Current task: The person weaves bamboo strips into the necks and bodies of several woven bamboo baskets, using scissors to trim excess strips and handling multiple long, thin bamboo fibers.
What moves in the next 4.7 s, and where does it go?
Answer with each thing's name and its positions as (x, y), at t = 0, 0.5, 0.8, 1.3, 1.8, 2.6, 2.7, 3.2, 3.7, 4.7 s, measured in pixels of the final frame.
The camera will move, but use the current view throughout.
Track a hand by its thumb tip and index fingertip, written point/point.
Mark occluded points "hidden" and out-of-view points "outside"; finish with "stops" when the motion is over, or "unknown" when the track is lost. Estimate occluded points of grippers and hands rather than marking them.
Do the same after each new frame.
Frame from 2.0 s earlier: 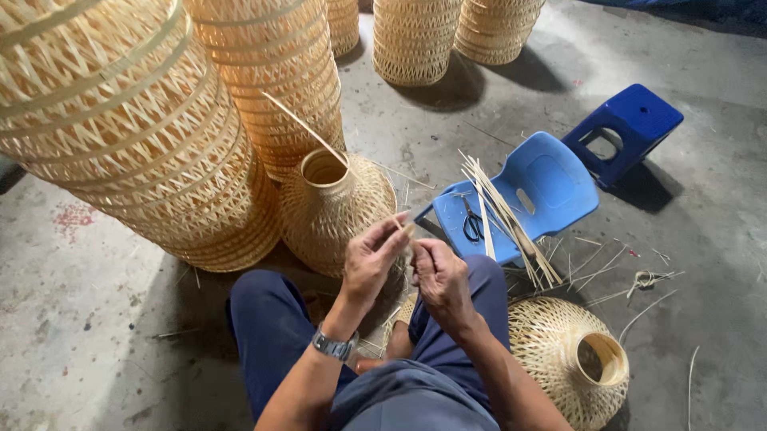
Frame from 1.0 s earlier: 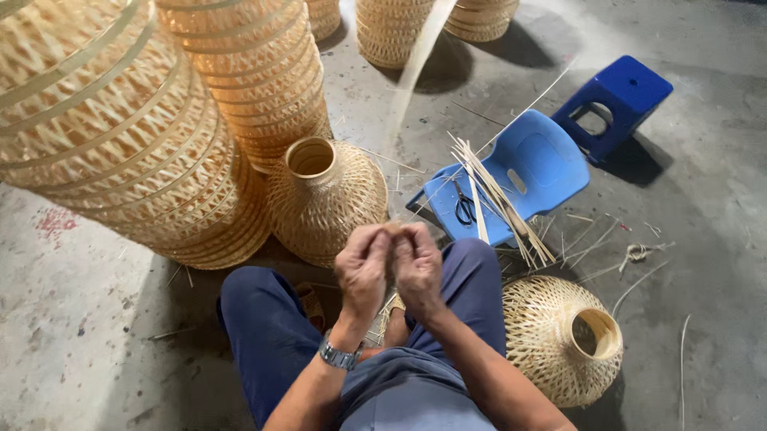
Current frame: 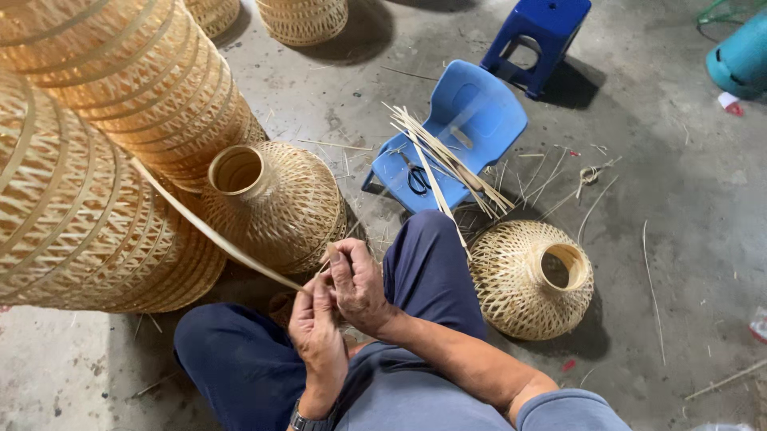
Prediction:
long thin bamboo strip: (222, 243) (242, 188) (195, 225) (314, 122) (438, 108) (437, 200) (438, 201) (444, 165) (441, 151) hidden
wide flat bamboo strip: (434, 182) (434, 182) (434, 182) (434, 182) (434, 182) (434, 182) (434, 182) (434, 182) (434, 182) (452, 149)
fine bamboo sliver: (372, 210) (381, 167) (445, 164) (589, 147) hidden hidden hidden hidden hidden hidden
left hand: (320, 288)/(329, 274) (296, 286)/(307, 272) (257, 262)/(271, 251) (334, 239)/(343, 231) (376, 235)/(371, 215) (332, 294)/(327, 276) (334, 292)/(328, 276) (336, 292)/(327, 277) (334, 294)/(327, 278) (343, 261)/(340, 249)
right hand: (331, 254)/(331, 252) (339, 232)/(335, 241) (392, 222)/(385, 225) (541, 172)/(548, 172) (434, 160)/(430, 163) (436, 204)/(447, 204) (437, 203)/(445, 207) (463, 183)/(463, 186) (465, 178)/(466, 182) (499, 225)/(497, 226)

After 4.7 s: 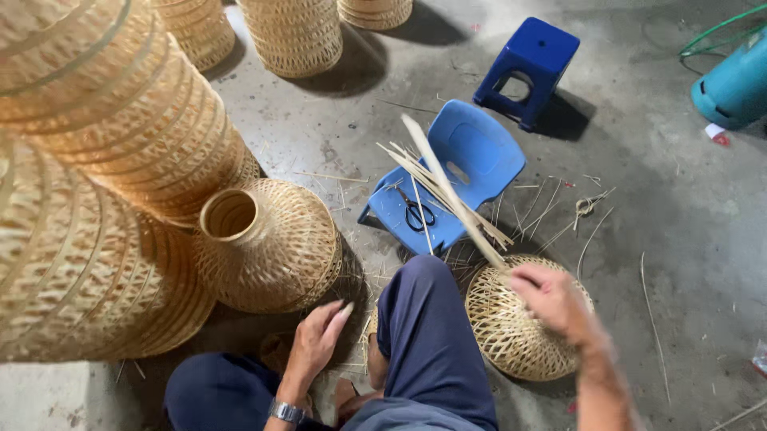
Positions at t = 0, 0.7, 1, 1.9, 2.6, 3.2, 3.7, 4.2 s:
wide flat bamboo strip: (461, 210) (253, 244) (255, 237) (279, 211) (274, 227) (327, 288) (301, 250) (264, 268)
split bamboo strip: hidden hidden hidden hidden hidden hidden (197, 241) (68, 273)
left hand: (344, 315)/(341, 300) (275, 303)/(276, 290) (275, 311)/(275, 297) (293, 304)/(284, 291) (299, 294)/(294, 279) outside (313, 291)/(322, 282) (127, 269)/(146, 264)
right hand: (508, 283)/(504, 283) (314, 328)/(304, 312) (299, 327)/(288, 315) (302, 316)/(307, 311) (312, 300)/(306, 291) (361, 311)/(357, 313) (340, 312)/(334, 310) (376, 324)/(381, 332)

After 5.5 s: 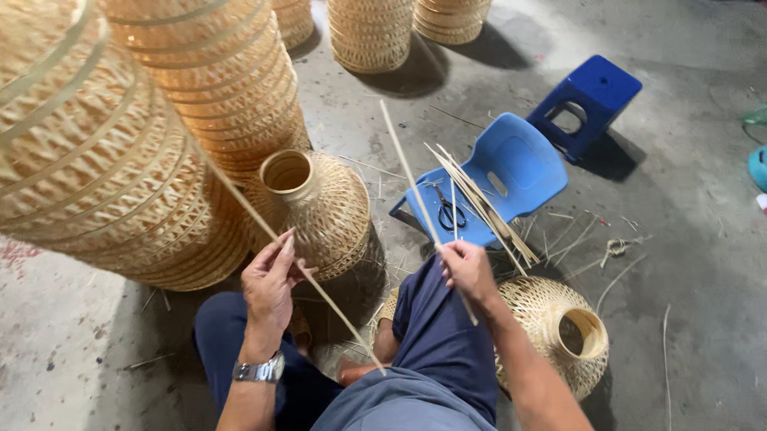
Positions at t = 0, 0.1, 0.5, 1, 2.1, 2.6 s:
wide flat bamboo strip: (282, 245) (279, 242) (313, 232) (274, 212) (475, 219) hidden
split bamboo strip: (424, 213) (440, 196) (472, 207) hidden hidden hidden
left hand: (288, 246)/(293, 233) (290, 247)/(294, 237) (325, 241)/(329, 234) (272, 205)/(272, 197) (250, 250)/(241, 241) (267, 278)/(255, 265)
right hand: (443, 246)/(440, 254) (461, 236)/(459, 243) (427, 241)/(418, 244) (377, 295)/(378, 305) (500, 255)/(500, 266) (460, 280)/(461, 294)

